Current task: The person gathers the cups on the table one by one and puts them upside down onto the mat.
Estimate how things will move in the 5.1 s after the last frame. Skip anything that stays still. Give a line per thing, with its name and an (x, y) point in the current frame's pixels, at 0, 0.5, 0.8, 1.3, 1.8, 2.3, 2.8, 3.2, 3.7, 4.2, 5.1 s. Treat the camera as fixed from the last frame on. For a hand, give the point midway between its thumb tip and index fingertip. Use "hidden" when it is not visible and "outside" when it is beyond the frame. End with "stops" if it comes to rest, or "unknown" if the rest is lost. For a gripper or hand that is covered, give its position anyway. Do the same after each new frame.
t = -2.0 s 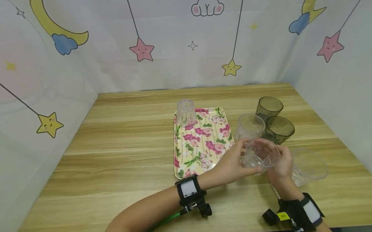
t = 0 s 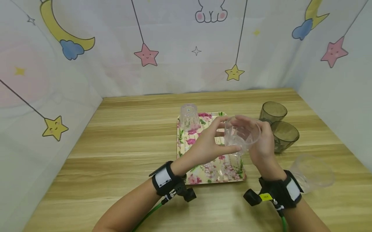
clear plastic cup: (241, 135) (235, 127) (228, 123) (220, 114) (215, 112) (215, 112) (217, 111) (218, 110) (219, 107) (216, 104) (211, 103)
left hand: (231, 132) (225, 125) (219, 122) (210, 112) (205, 109) (206, 109) (210, 114) (211, 114) (210, 113) (207, 110) (200, 106)
right hand: (241, 118) (235, 111) (229, 107) (221, 98) (216, 95) (214, 96) (217, 93) (219, 93) (224, 89) (219, 88) (221, 89)

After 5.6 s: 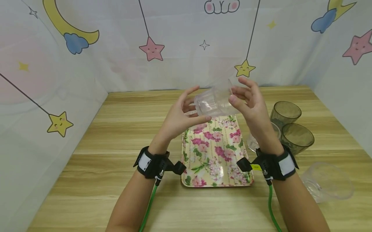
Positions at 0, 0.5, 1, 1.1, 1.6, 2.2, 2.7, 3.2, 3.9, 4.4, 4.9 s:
clear plastic cup: (216, 101) (214, 99) (213, 98) (213, 98) (212, 99) (210, 100) (207, 100) (205, 101) (204, 101) (204, 102) (209, 109)
left hand: (201, 102) (195, 98) (193, 96) (192, 95) (190, 94) (188, 93) (187, 92) (185, 90) (186, 91) (187, 92) (196, 99)
right hand: (231, 88) (229, 90) (227, 92) (227, 92) (222, 95) (219, 98) (217, 100) (214, 102) (212, 104) (213, 103) (209, 106)

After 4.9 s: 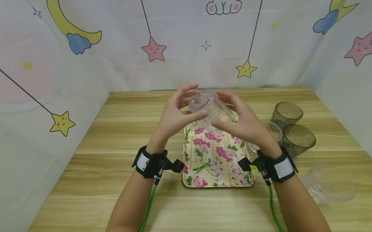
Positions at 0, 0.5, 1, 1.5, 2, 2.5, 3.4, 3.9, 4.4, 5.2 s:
clear plastic cup: (211, 110) (212, 113) (212, 113) (213, 111) (215, 106) (215, 105) (222, 104) (227, 105) (228, 105) (225, 112)
left hand: (198, 99) (202, 103) (202, 102) (202, 101) (203, 101) (202, 104) (212, 102) (217, 101) (221, 101) (219, 108)
right hand: (210, 107) (208, 110) (208, 109) (210, 108) (212, 104) (214, 104) (220, 99) (222, 98) (223, 100) (220, 108)

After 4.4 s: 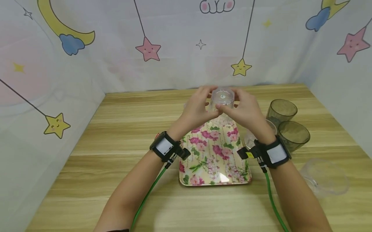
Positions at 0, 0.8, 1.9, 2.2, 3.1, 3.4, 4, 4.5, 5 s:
clear plastic cup: (222, 104) (220, 110) stops
left hand: (216, 100) (215, 106) (215, 108) (215, 108) (215, 108) (215, 108) (220, 109) (247, 123) (262, 138)
right hand: (218, 99) (215, 106) (217, 106) (218, 106) (218, 106) (220, 105) (226, 106) (243, 113) (265, 127)

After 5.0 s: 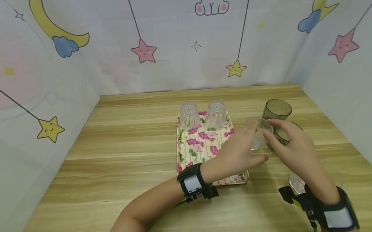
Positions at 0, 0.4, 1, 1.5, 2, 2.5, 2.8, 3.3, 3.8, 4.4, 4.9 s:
left hand: (258, 138) (270, 148) (283, 162) (293, 168) (300, 172) (302, 172) (303, 171) (303, 172) (302, 172) (300, 171) (297, 168)
right hand: (261, 127) (286, 137) (309, 151) (321, 156) (319, 162) (320, 163) (319, 164) (319, 164) (318, 164) (315, 162) (312, 159)

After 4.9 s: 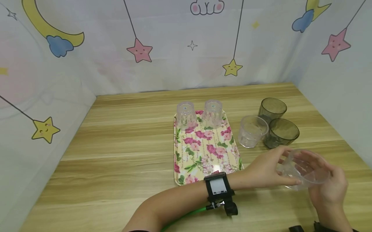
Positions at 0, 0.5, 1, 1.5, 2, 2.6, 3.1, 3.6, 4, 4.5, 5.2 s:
clear plastic cup: (303, 169) (300, 165) (292, 158) (285, 152) (270, 142) (256, 137) (245, 135) (236, 132) (232, 131) (229, 131) (226, 132)
left hand: (292, 164) (287, 161) (280, 155) (271, 148) (257, 139) (243, 137) (233, 135) (225, 133) (221, 132) (218, 132) (218, 136)
right hand: (307, 155) (302, 149) (295, 143) (287, 136) (271, 125) (257, 122) (245, 120) (235, 117) (231, 116) (228, 115) (225, 115)

